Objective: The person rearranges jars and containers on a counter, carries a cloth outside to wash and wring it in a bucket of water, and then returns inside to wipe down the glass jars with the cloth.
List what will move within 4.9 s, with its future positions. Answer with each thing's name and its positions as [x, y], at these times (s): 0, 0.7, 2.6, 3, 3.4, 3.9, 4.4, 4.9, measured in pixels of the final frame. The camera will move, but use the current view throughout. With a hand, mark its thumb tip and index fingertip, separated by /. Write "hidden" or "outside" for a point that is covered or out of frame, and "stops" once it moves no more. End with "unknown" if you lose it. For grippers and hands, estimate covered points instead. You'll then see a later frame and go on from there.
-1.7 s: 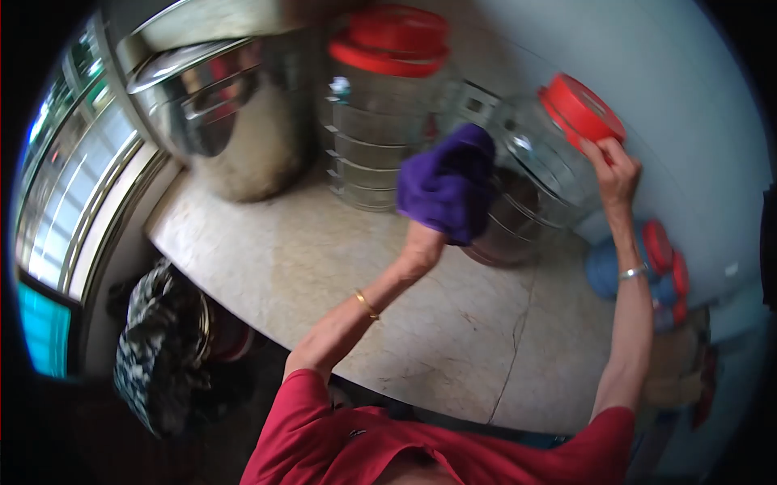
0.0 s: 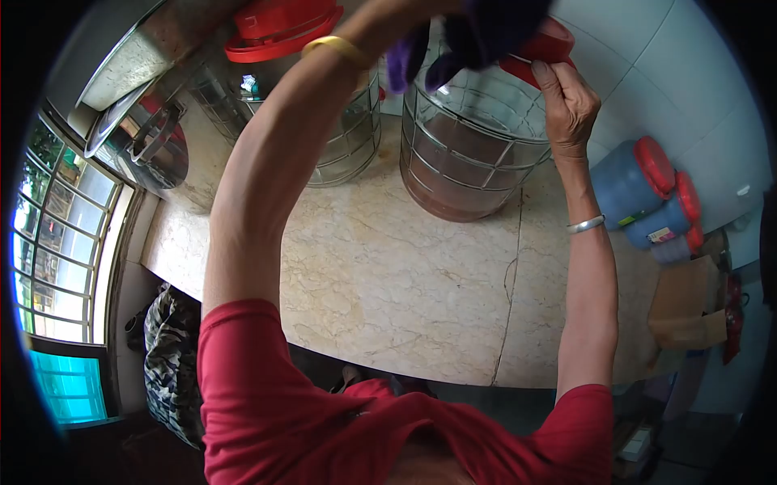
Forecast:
purple cloth: [480, 34] hidden hidden [487, 110] [373, 197] [441, 83] [347, 112] [424, 35]
red-lidded glass jar with brown liquid: [476, 127] hidden hidden [471, 161] [471, 140] [473, 137] [463, 134] [465, 129]

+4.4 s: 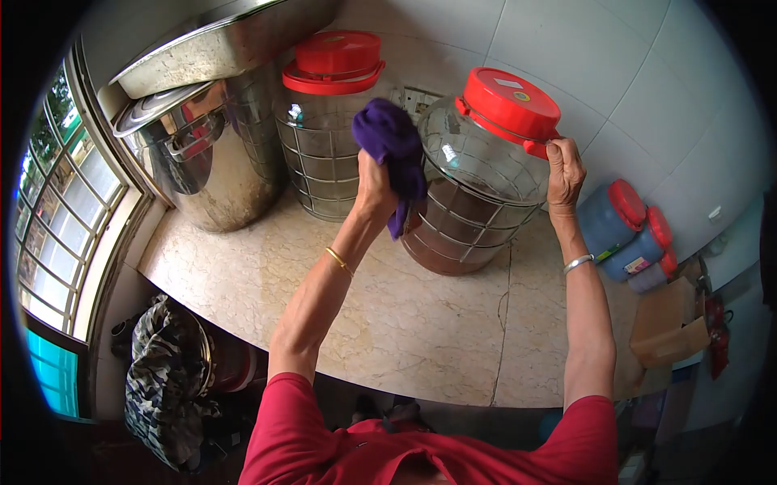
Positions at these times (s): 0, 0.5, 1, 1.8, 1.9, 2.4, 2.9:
purple cloth: [392, 152] [456, 99] [482, 115] [434, 145] [426, 133] [446, 168] [444, 161]
left hand: [382, 127]/[399, 126] [474, 79]/[469, 80] [484, 115]/[467, 99] [441, 118]/[443, 111] [442, 116]/[445, 104] [438, 142]/[434, 118] [451, 141]/[444, 121]

